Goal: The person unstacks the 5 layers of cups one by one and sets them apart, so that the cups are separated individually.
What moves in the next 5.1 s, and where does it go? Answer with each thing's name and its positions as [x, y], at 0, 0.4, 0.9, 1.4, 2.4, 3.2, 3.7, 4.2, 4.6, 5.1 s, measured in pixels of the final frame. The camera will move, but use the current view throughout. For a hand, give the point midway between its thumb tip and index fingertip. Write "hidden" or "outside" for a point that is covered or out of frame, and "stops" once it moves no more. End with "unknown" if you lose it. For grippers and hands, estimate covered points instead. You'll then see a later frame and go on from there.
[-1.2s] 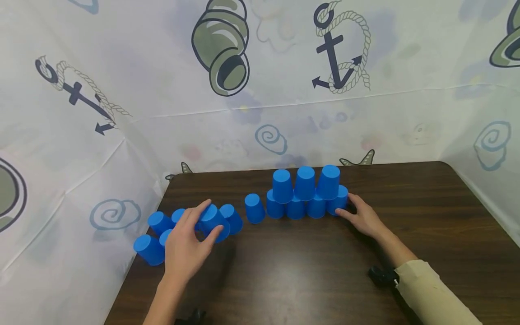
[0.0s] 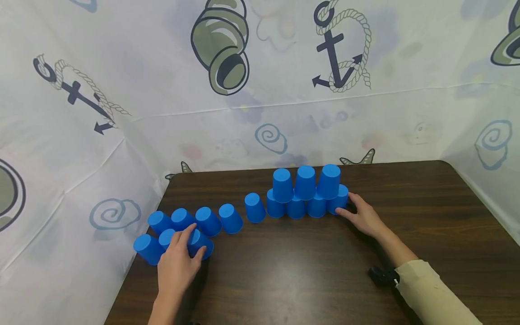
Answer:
blue plastic cup: [282, 185] [282, 185] [282, 185] [282, 185] [284, 183] [256, 216] [221, 232] [221, 236] [217, 240] [217, 237]
left hand: [194, 236] [194, 235] [197, 228] [234, 214] [279, 179] [251, 208] [216, 227] [217, 232] [213, 233] [237, 219]

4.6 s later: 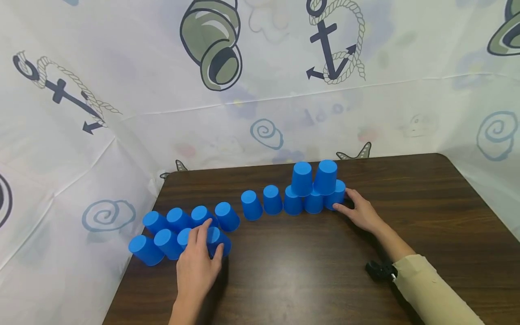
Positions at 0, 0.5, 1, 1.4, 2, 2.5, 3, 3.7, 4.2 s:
blue plastic cup: [301, 179] [301, 179] [301, 179] [305, 175] [290, 183] [202, 228] [131, 275] stops
left hand: [212, 232] [236, 218] [297, 186] [301, 168] [285, 175] [190, 219] [120, 266] [122, 269] [110, 257]

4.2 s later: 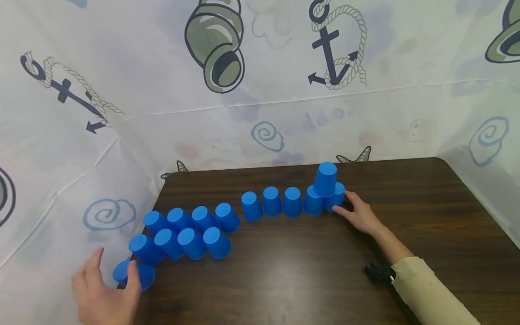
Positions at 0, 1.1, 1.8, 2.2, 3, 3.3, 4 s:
blue plastic cup: [325, 179] [325, 179] [323, 178] [291, 194] [149, 274] [157, 273] [161, 272]
left hand: [112, 255] [315, 182] [318, 174] [287, 189] [139, 268] [147, 269] [149, 269]

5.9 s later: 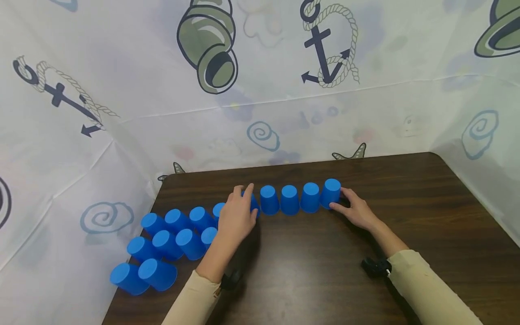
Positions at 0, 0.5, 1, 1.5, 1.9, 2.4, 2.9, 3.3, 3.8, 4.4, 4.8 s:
blue plastic cup: [254, 204] [257, 208] [237, 235] [177, 275] [179, 273] [184, 269] [176, 265] stops
blue plastic cup: [270, 200] [270, 200] [270, 200] [270, 200] [270, 200] [270, 200] [270, 200] [270, 200] [272, 198] [271, 204] [264, 217]
left hand: [249, 197] [251, 199] [230, 227] [170, 270] [172, 268] [177, 263] [193, 243] [256, 220] [269, 196] [265, 196] [259, 209]

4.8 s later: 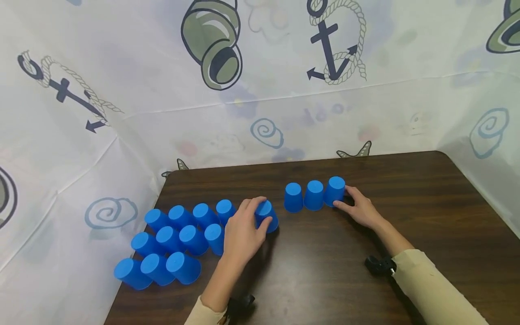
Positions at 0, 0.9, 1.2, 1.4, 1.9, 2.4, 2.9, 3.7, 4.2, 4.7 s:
blue plastic cup: [267, 216] [212, 265] [211, 264] [211, 264] [206, 258] stops
blue plastic cup: [293, 197] [293, 197] [293, 197] [293, 197] [293, 197] [293, 197] [295, 201] [262, 220] [244, 236] [238, 253]
left hand: [262, 208] [207, 259] [206, 256] [205, 256] [204, 251] [267, 221] [292, 196] [260, 215] [239, 233] [234, 248]

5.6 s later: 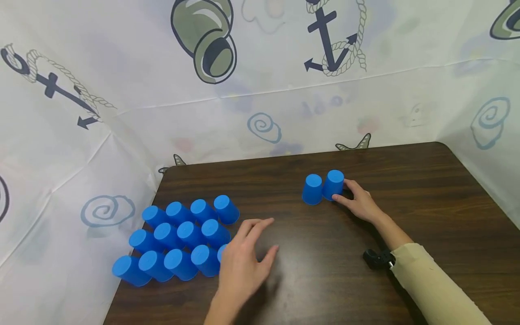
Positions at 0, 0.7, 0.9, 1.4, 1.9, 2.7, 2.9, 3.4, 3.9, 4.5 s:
blue plastic cup: [312, 189] [312, 189] [312, 191] [313, 188] [308, 191] [259, 206] stops
blue plastic cup: [333, 184] [333, 184] [333, 184] [333, 184] [333, 184] [333, 184] [333, 184] [333, 185] [319, 194] [282, 203]
left hand: [269, 231] [305, 194] [306, 189] [310, 182] [305, 184] [253, 201] stops
right hand: [330, 187] [330, 189] [330, 190] [330, 187] [330, 187] [330, 189] [330, 189] [330, 189] [316, 195] [280, 205]

